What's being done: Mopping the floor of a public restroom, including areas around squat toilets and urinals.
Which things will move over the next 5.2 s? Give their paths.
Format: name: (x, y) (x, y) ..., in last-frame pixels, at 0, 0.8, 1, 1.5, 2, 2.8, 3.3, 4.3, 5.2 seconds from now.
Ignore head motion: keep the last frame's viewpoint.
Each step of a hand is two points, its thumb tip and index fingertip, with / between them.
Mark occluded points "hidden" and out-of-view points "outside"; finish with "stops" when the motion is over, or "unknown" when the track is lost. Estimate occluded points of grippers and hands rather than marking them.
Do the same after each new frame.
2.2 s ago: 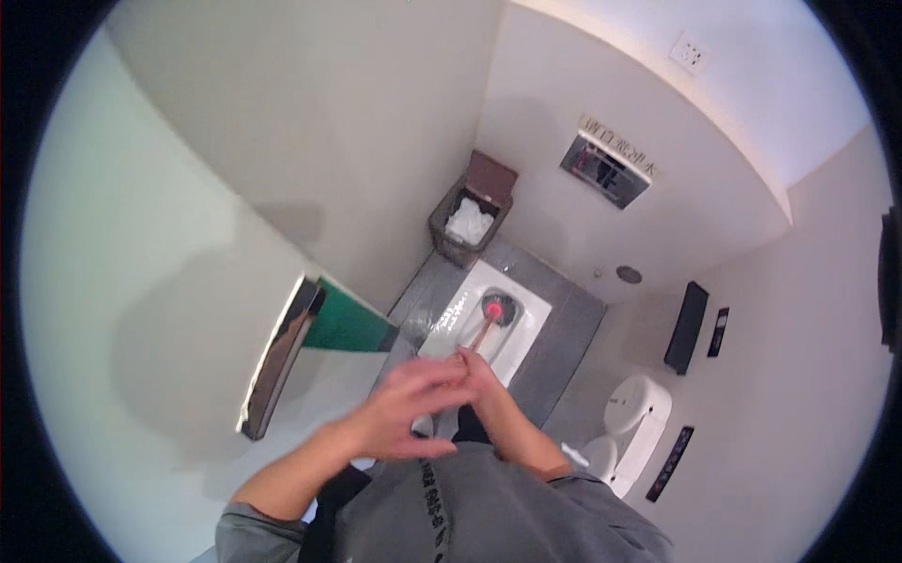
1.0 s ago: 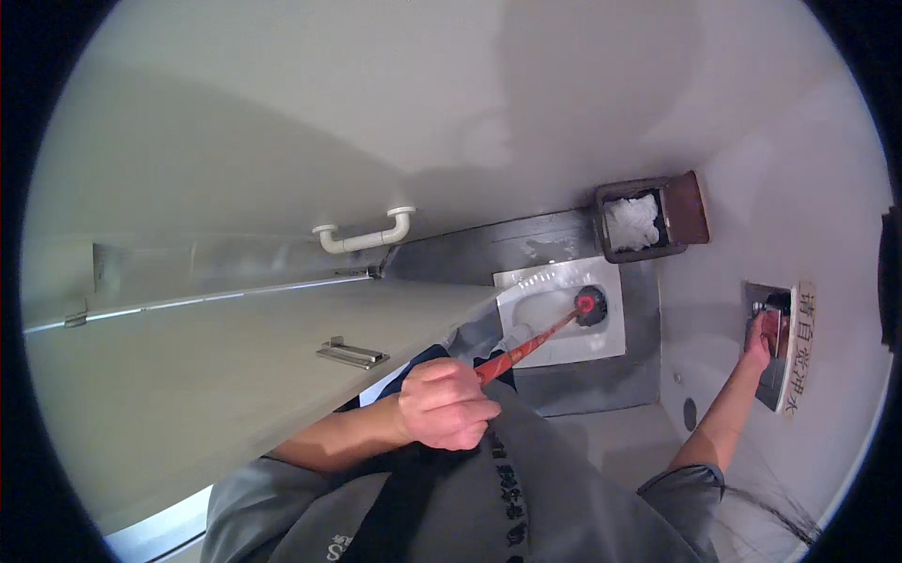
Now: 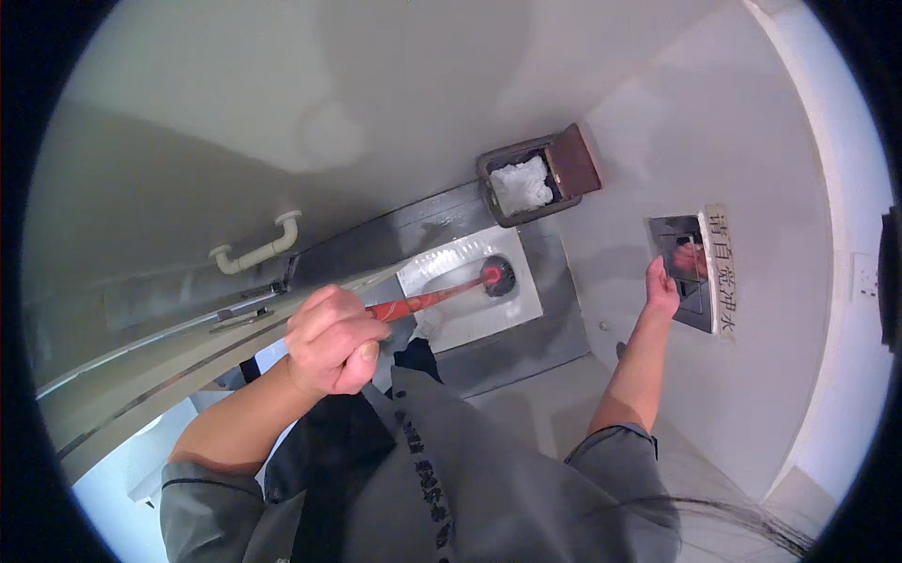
mop with orange handle: (437, 297) (439, 312) (437, 312) (451, 315) (456, 308) (454, 299) (443, 288) (447, 270) (441, 421)
stall door with green stripe: (183, 369) (183, 369) (183, 369) (183, 369) (183, 369) (183, 369) (183, 369) (183, 369) (131, 386)
left hand: (376, 339)/(380, 329) (365, 309)/(372, 303) (358, 309)/(364, 306) (364, 296)/(369, 295) (359, 290)/(365, 292) (351, 276)/(354, 278) (341, 261)/(346, 260) (373, 371)/(392, 351) (248, 346)/(254, 346)
right hand: (668, 277)/(667, 260) (665, 262)/(662, 247) (688, 264)/(689, 248) (674, 267)/(675, 252) (671, 269)/(675, 254) (684, 263)/(688, 246) (688, 268)/(689, 248) (461, 262)/(459, 263) (429, 471)/(422, 480)

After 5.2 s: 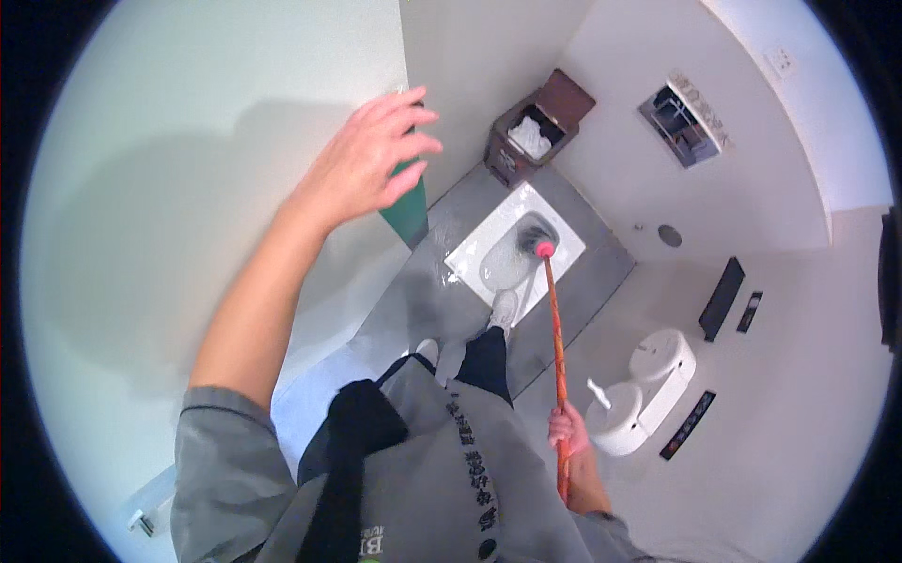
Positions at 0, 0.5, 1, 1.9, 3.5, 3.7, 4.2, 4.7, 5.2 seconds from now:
mop with orange handle: (557, 338) (523, 389) (590, 297) (568, 338) (551, 396) (541, 409) (483, 435) (383, 485) (319, 458)
stall door with green stripe: (225, 211) (226, 216) (219, 211) (198, 190) (244, 205) (231, 201) (265, 238) stops
left hand: (411, 161)/(429, 145) (407, 155)/(423, 145) (397, 164)/(406, 152) (390, 157)/(402, 144) (241, 343)/(250, 313) (238, 350)/(248, 327) (254, 363)/(246, 347) (265, 442)/(275, 441) (246, 433)/(253, 430)
right hand: (567, 401)/(565, 414) (519, 453)/(509, 459) (586, 319)/(586, 334) (592, 413)/(593, 427) (543, 410)/(533, 424) (535, 427)/(522, 438) (460, 466)/(447, 471) (353, 524)/(344, 527) (316, 507)/(307, 513)

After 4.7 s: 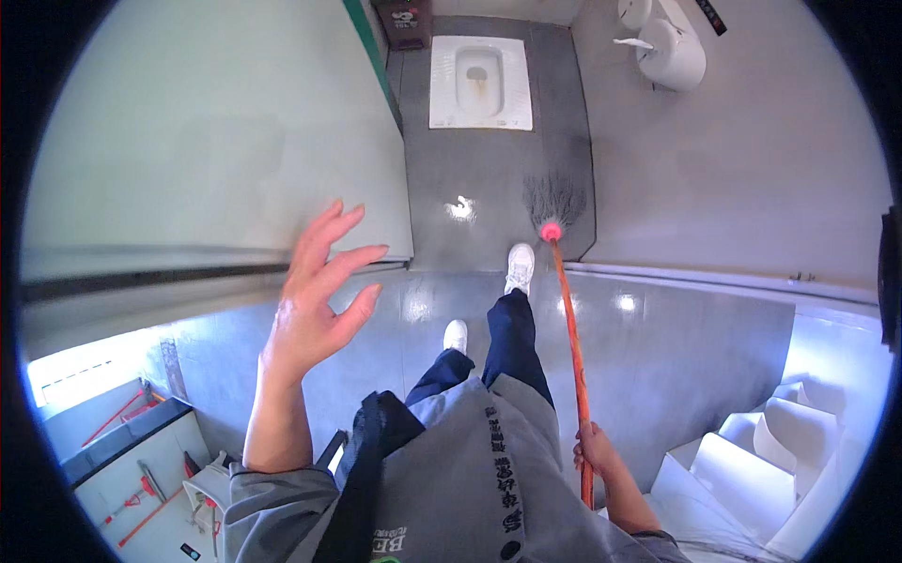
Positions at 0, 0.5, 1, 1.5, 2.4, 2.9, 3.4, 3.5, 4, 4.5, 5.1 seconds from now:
mop with orange handle: (572, 335) (479, 365) (551, 379) (596, 393) (723, 363) (756, 356) (763, 364) (767, 359) (792, 339) (800, 337) (800, 334)
stall door with green stripe: hidden hidden hidden hidden hidden hidden (867, 306) (867, 306) (866, 282) (857, 256) (859, 248)
left hand: (365, 285)/(375, 246) (345, 353)/(347, 325) (427, 400)/(428, 378) (529, 391)/(527, 371) (649, 325)/(641, 319) (700, 341)/(690, 339) (815, 306)/(813, 298) (838, 302)/(839, 297) (868, 277)/(872, 276) (864, 261)/(871, 256) (863, 257)/(868, 249)
right hand: (585, 417)/(579, 434) (529, 434)/(525, 456) (580, 444)/(573, 461) (609, 445)/(602, 459) (720, 383)/(715, 392) (750, 367)/(747, 371) (753, 407)/(753, 411) (758, 401)/(757, 405) (789, 349)/(788, 352) (796, 365)/(793, 372) (800, 362)/(800, 366)

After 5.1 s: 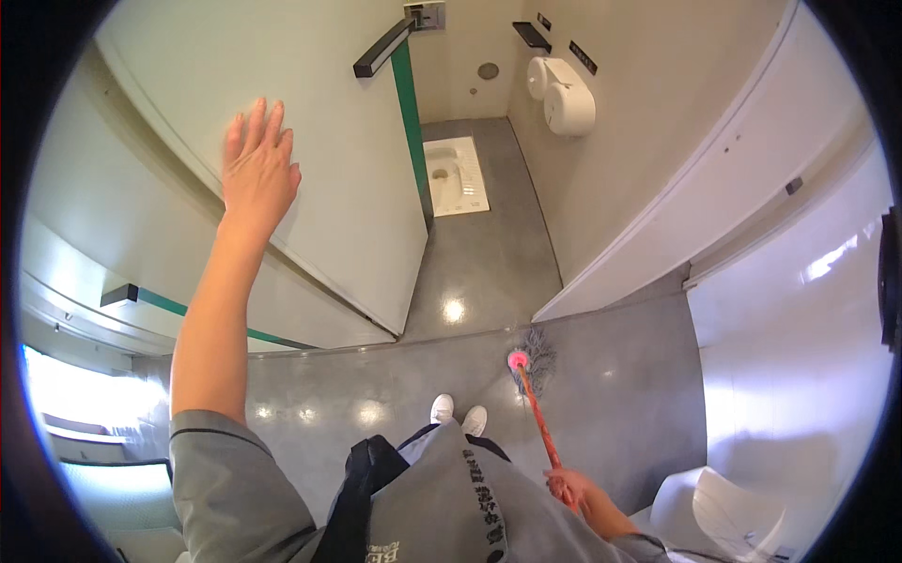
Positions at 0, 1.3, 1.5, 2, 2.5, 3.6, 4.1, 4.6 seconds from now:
mop with orange handle: (537, 414) (526, 334) (521, 293) (529, 258) (509, 179) (524, 142) (515, 116) (504, 109)
stall door with green stripe: (303, 155) (258, 136) (267, 86) (230, 127) (283, 55) (257, 74) (266, 61) (270, 58)
left hand: (288, 161)/(288, 127) (295, 149)/(288, 147) (307, 136)/(298, 143) (272, 138)/(275, 115) (240, 89)/(232, 81) (308, 72)/(300, 45) (309, 54)/(305, 37) (305, 56)/(302, 41)
right hand: (548, 472)/(554, 478) (608, 408)/(589, 407) (553, 334)/(545, 344) (550, 294)/(556, 308) (520, 202)/(531, 212) (554, 153)/(556, 160) (551, 115)/(556, 122) (542, 106)/(544, 108)

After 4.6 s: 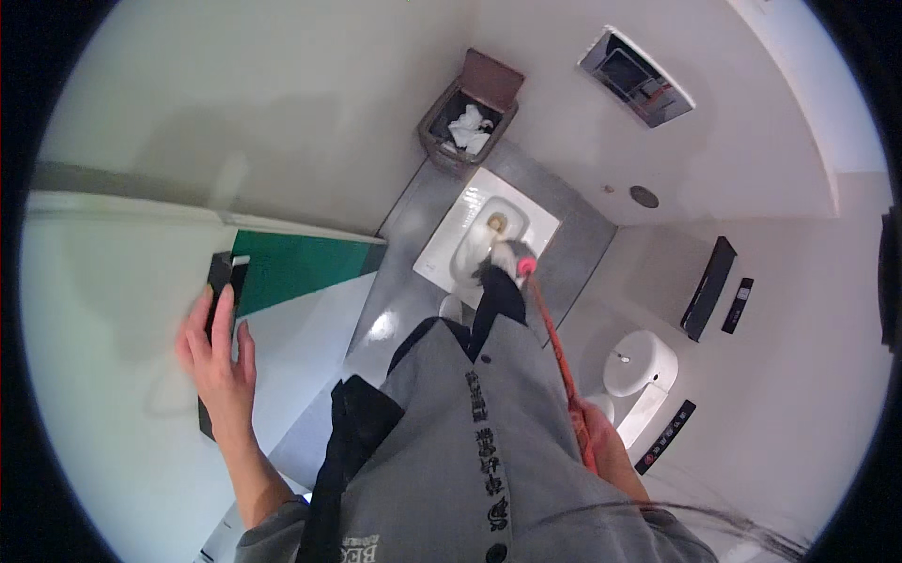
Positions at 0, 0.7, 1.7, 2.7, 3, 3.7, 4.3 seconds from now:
mop with orange handle: (555, 345) (543, 365) (517, 293) (512, 274) (531, 275) (509, 268) (570, 266)
stall door with green stripe: (176, 359) (178, 354) (157, 343) (155, 340) (158, 333) (152, 332) (160, 357)
left hand: (236, 326)/(225, 288) (241, 331)/(223, 289) (261, 338)/(232, 289) (261, 346)/(236, 295) (265, 345)/(237, 291) (256, 346)/(230, 298) (259, 351)/(233, 300)
right hand: (575, 397)/(568, 408) (565, 411)/(562, 424) (528, 346)/(537, 349) (529, 324)/(542, 331) (542, 318)/(555, 324) (523, 312)/(532, 313) (598, 307)/(596, 323)

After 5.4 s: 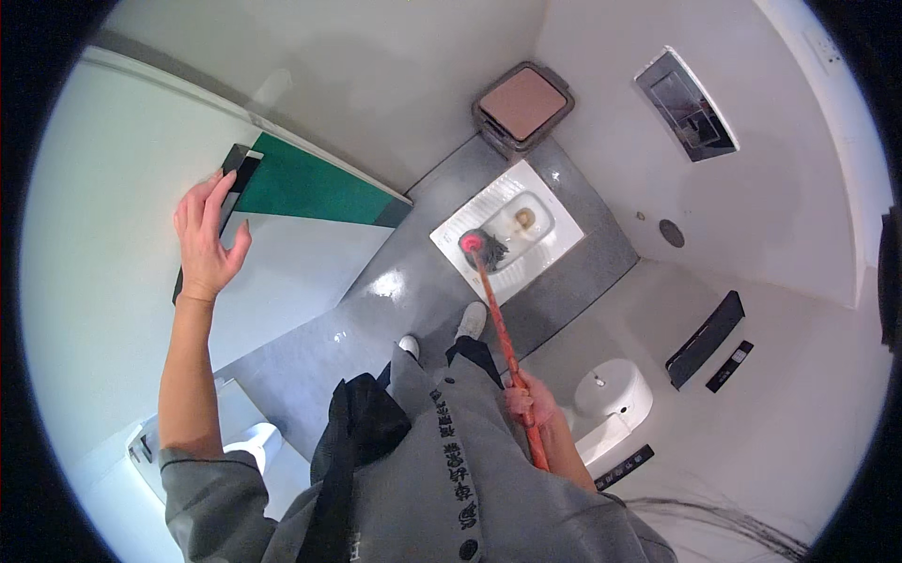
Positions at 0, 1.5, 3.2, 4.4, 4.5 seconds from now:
mop with orange handle: (502, 331) (527, 302) (523, 145) (459, 135) (459, 136)
stall door with green stripe: (183, 246) (157, 240) (152, 165) stops
left hand: (236, 225)/(231, 174) (239, 228)/(233, 173) (415, 176)/(437, 175) (438, 204)/(454, 182) (438, 203)/(453, 182)
right hand: (521, 365)/(516, 383) (533, 320)/(526, 339) (675, 110)/(677, 100) (689, 135)/(682, 120) (690, 134)/(683, 119)

